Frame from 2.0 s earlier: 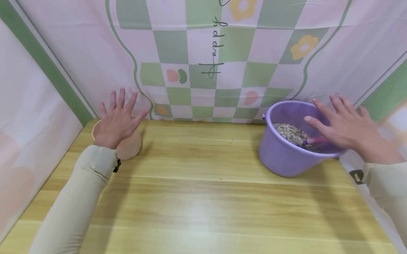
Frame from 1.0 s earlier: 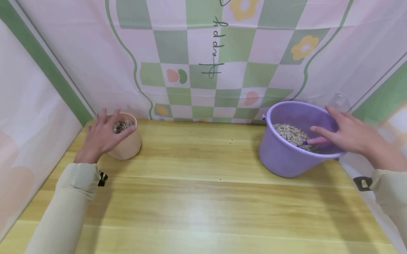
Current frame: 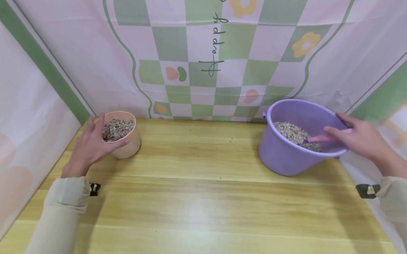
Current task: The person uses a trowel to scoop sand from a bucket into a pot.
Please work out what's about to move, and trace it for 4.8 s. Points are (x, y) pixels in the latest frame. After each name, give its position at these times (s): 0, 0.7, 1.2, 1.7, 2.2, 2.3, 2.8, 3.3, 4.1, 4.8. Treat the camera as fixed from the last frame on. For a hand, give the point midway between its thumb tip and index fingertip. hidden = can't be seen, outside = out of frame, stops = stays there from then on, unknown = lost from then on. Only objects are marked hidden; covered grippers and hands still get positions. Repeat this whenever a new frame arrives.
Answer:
small peach flower pot: (120, 134) (121, 134) (125, 134) (131, 135) (137, 136) (139, 136) (145, 136) (155, 137) (166, 139) (174, 140)
purple plastic bucket: (300, 137) (300, 137) (300, 137) (298, 137) (293, 138) (293, 138) (289, 138) (286, 139) (280, 140) (273, 141)
purple trowel with pink handle: (308, 140) (307, 140) (307, 140) (305, 141) (300, 141) (300, 141) (296, 142) (293, 142) (287, 144) (280, 145)
left hand: (124, 126) (121, 126) (126, 127) (132, 127) (140, 128) unknown
right hand: (340, 118) (342, 121) (341, 122) (338, 122) (333, 123) (331, 123) (327, 124) (324, 125) (319, 127) (311, 128)

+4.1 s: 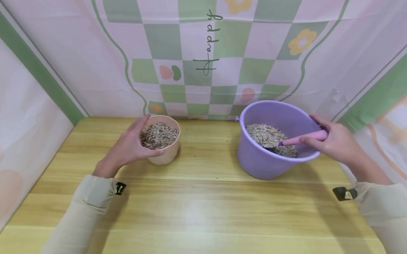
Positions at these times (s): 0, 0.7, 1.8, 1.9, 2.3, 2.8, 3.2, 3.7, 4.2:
small peach flower pot: (160, 140) (168, 141) (173, 142) (174, 142) (176, 143) (175, 144) stops
purple plastic bucket: (276, 140) (269, 141) (263, 142) stops
purple trowel with pink handle: (283, 143) (276, 144) (270, 146) stops
right hand: (315, 126) (307, 127) (300, 129) (300, 128) (300, 128) (299, 128) (288, 132) (284, 144) (285, 147)

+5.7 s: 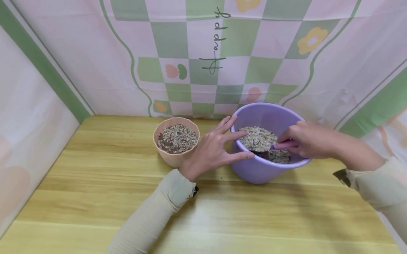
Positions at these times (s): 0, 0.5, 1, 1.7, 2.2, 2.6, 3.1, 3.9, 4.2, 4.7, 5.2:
purple trowel with pink handle: (273, 147) (277, 145) (276, 145) (275, 144) (274, 143) (274, 143) (270, 140) (271, 138) (272, 137) (276, 135) (281, 135)
right hand: (288, 151) (293, 149) (293, 147) (293, 146) (293, 145) (293, 145) (290, 142) (290, 140) (288, 140) (292, 140) (297, 139)

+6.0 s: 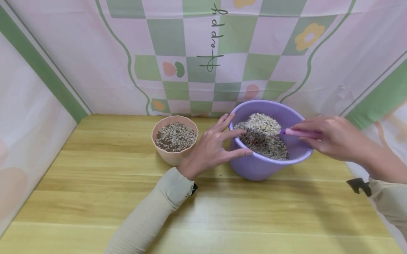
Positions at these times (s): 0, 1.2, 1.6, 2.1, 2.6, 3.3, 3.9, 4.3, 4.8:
purple trowel with pink handle: (284, 131) (283, 126) (283, 124) (274, 122) (265, 122) (247, 124) (232, 126) (227, 123) (220, 122)
left hand: (255, 142) (238, 142) (209, 137) (184, 132) (181, 135) stops
right hand: (303, 135) (300, 130) (299, 127) (292, 127) (283, 125) (264, 128) (248, 127) (242, 124) (236, 124)

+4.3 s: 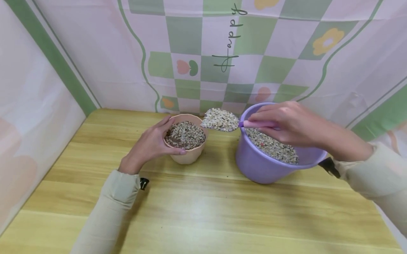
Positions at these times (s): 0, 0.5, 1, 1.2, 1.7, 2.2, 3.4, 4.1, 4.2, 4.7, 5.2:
purple trowel with pink handle: (242, 124) (234, 123) (225, 124) (223, 125) (218, 126) (217, 128) (210, 129) (209, 127) (209, 126) (211, 125) (214, 125)
right hand: (257, 126) (251, 126) (242, 126) (240, 126) (236, 128) (232, 129) (225, 131) (229, 127) stops

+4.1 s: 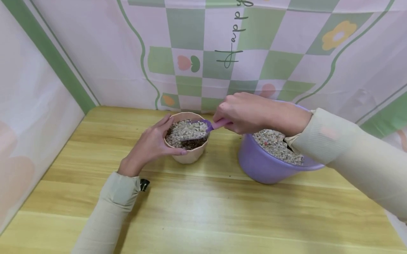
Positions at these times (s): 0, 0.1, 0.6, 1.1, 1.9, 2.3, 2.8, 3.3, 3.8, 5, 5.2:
purple trowel with pink handle: (212, 126) (212, 126) (214, 124) (218, 124) (224, 125) (228, 124) (242, 118) (276, 110) (303, 111) (311, 136) (314, 138)
left hand: (190, 133) (190, 133) (189, 134) (189, 134) (191, 135) (191, 136) (193, 133) (212, 130) (247, 139) (266, 139) (265, 140)
right hand: (233, 126) (234, 126) (235, 126) (237, 126) (244, 128) (250, 127) (257, 122) (297, 116) (324, 117) (330, 140) (332, 141)

